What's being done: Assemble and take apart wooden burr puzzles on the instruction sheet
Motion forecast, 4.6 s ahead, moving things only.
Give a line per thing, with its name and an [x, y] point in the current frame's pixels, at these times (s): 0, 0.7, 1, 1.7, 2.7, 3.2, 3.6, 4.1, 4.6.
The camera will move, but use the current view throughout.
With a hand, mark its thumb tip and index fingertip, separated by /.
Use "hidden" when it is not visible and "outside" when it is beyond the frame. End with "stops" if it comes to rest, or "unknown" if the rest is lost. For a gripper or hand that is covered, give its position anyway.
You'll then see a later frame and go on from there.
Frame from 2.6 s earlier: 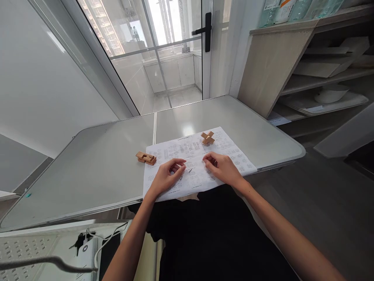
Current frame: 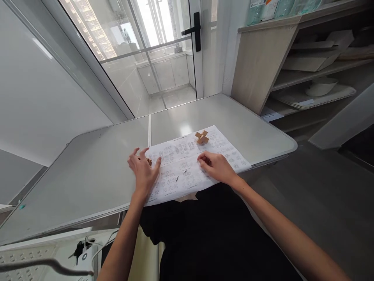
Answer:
flat wooden puzzle piece with slot: [148, 161] [145, 162] [145, 161] [190, 162] [185, 161] [179, 160] [182, 159] [181, 156] [186, 154]
flat wooden puzzle piece with narrow waist: hidden [144, 163] [144, 163] [188, 165] [184, 166] [179, 164] [180, 163] [182, 165] [183, 165]
flat wooden puzzle piece with side notch: hidden [144, 165] [143, 165] [188, 167] [184, 170] stops
left hand: [159, 158]/[151, 149] [154, 160]/[146, 156] [155, 160]/[147, 157] [198, 165]/[192, 156] [191, 172]/[183, 155] [184, 173]/[180, 153] [188, 172]/[178, 152] stops
right hand: [201, 161]/[200, 163] [201, 161]/[199, 163] [201, 161]/[199, 163] [201, 161]/[199, 163] [183, 166]/[188, 162] [182, 168]/[183, 166] [185, 165]/[185, 166] [185, 155]/[183, 155] [186, 155]/[187, 153]

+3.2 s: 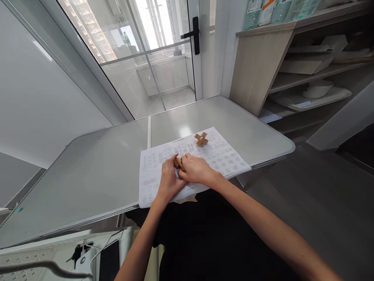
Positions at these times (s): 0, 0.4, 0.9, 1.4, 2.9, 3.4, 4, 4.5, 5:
flat wooden puzzle piece with slot: [179, 162] [182, 160] [181, 158] [186, 156] [188, 152] stops
flat wooden puzzle piece with narrow waist: [178, 165] [180, 165] [182, 167] [182, 167] [187, 161] [187, 161] [183, 164] [168, 164] [161, 158]
left hand: [184, 175]/[179, 155] [188, 174]/[178, 154] [190, 173]/[178, 154] [190, 174]/[177, 155] [188, 171]/[183, 156] [192, 172]/[189, 162] [191, 172]/[180, 157] [172, 163]/[163, 154] [163, 159]/[166, 159]
right hand: [182, 170]/[182, 167] [185, 167]/[184, 168] [184, 157]/[183, 157] [186, 157]/[187, 155] [194, 151]/[189, 150] [194, 151]/[190, 150] [194, 152]/[190, 151] [194, 152]/[190, 152] [192, 155]/[188, 152]

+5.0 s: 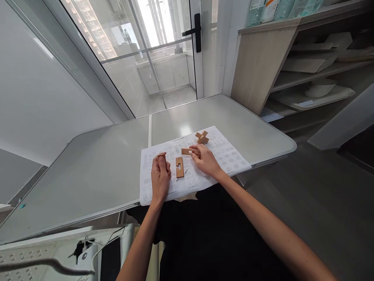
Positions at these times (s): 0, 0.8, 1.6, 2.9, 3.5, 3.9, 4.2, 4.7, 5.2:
flat wooden puzzle piece with slot: [188, 151] [181, 151] stops
flat wooden puzzle piece with narrow waist: [162, 156] [178, 158] stops
left hand: [163, 157]/[167, 157] [180, 163]/[181, 157] [179, 162]/[182, 162] [180, 163]/[183, 165] [181, 163]/[183, 165] [180, 163]/[183, 164] [182, 164]/[184, 166] [179, 162]/[182, 163] [179, 162]/[181, 164]
right hand: [193, 153]/[189, 150] [186, 156]/[178, 152] [185, 157]/[176, 148] stops

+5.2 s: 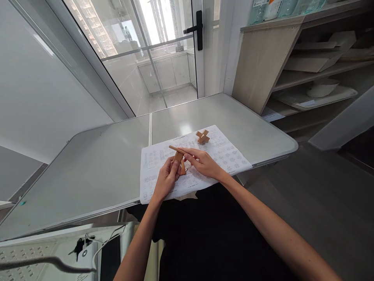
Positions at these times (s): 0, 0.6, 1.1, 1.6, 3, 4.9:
right hand: [185, 155]/[176, 148] [185, 158]/[174, 150] [184, 162]/[172, 151] [192, 155]/[178, 144] [194, 158]/[176, 147] [180, 154]/[170, 146]

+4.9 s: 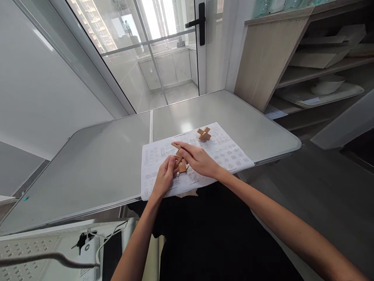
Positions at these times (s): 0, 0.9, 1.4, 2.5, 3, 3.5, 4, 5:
flat wooden puzzle piece with side notch: [182, 165] [182, 165] [182, 165] [182, 165] [182, 165] [182, 165] [182, 165] [193, 151]
left hand: [175, 157]/[178, 165] [176, 157]/[180, 163] [175, 156]/[176, 166] [177, 158]/[182, 165] [178, 158]/[181, 166] [178, 158]/[183, 165] [170, 155]/[176, 158] [173, 156]/[176, 157]
right hand: [181, 151]/[171, 143] [182, 155]/[173, 142] [177, 159]/[169, 145] [182, 158]/[172, 147] [182, 157]/[172, 146] [182, 157]/[172, 147] [181, 159]/[179, 140] [186, 162]/[192, 139]

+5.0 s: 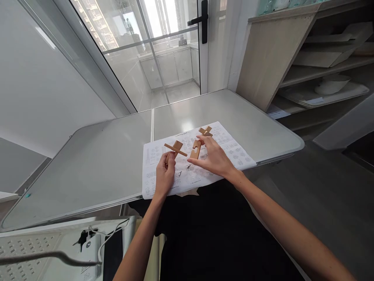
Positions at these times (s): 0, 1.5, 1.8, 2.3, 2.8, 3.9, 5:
flat wooden puzzle piece with slot: [175, 150] [193, 161] [190, 158] [190, 158] [190, 158] [193, 163] [193, 162]
flat wooden puzzle piece with narrow waist: [176, 149] [194, 157] [188, 160] [190, 159] [191, 158] hidden [185, 161]
flat wooden puzzle piece with side notch: [196, 150] [187, 151] [194, 145] [197, 146] [196, 144] [188, 158] [181, 151]
left hand: [174, 155]/[178, 156] [185, 164]/[188, 162] [188, 162]/[189, 162] [188, 162]/[190, 161] [188, 162]/[189, 161] [187, 162]/[188, 164] [188, 162]/[189, 161]
right hand: [188, 161]/[194, 137] [183, 167]/[181, 138] [186, 158]/[190, 134] [189, 150]/[195, 137] [190, 143]/[193, 137] [181, 153]/[186, 154] [185, 152]/[182, 152]

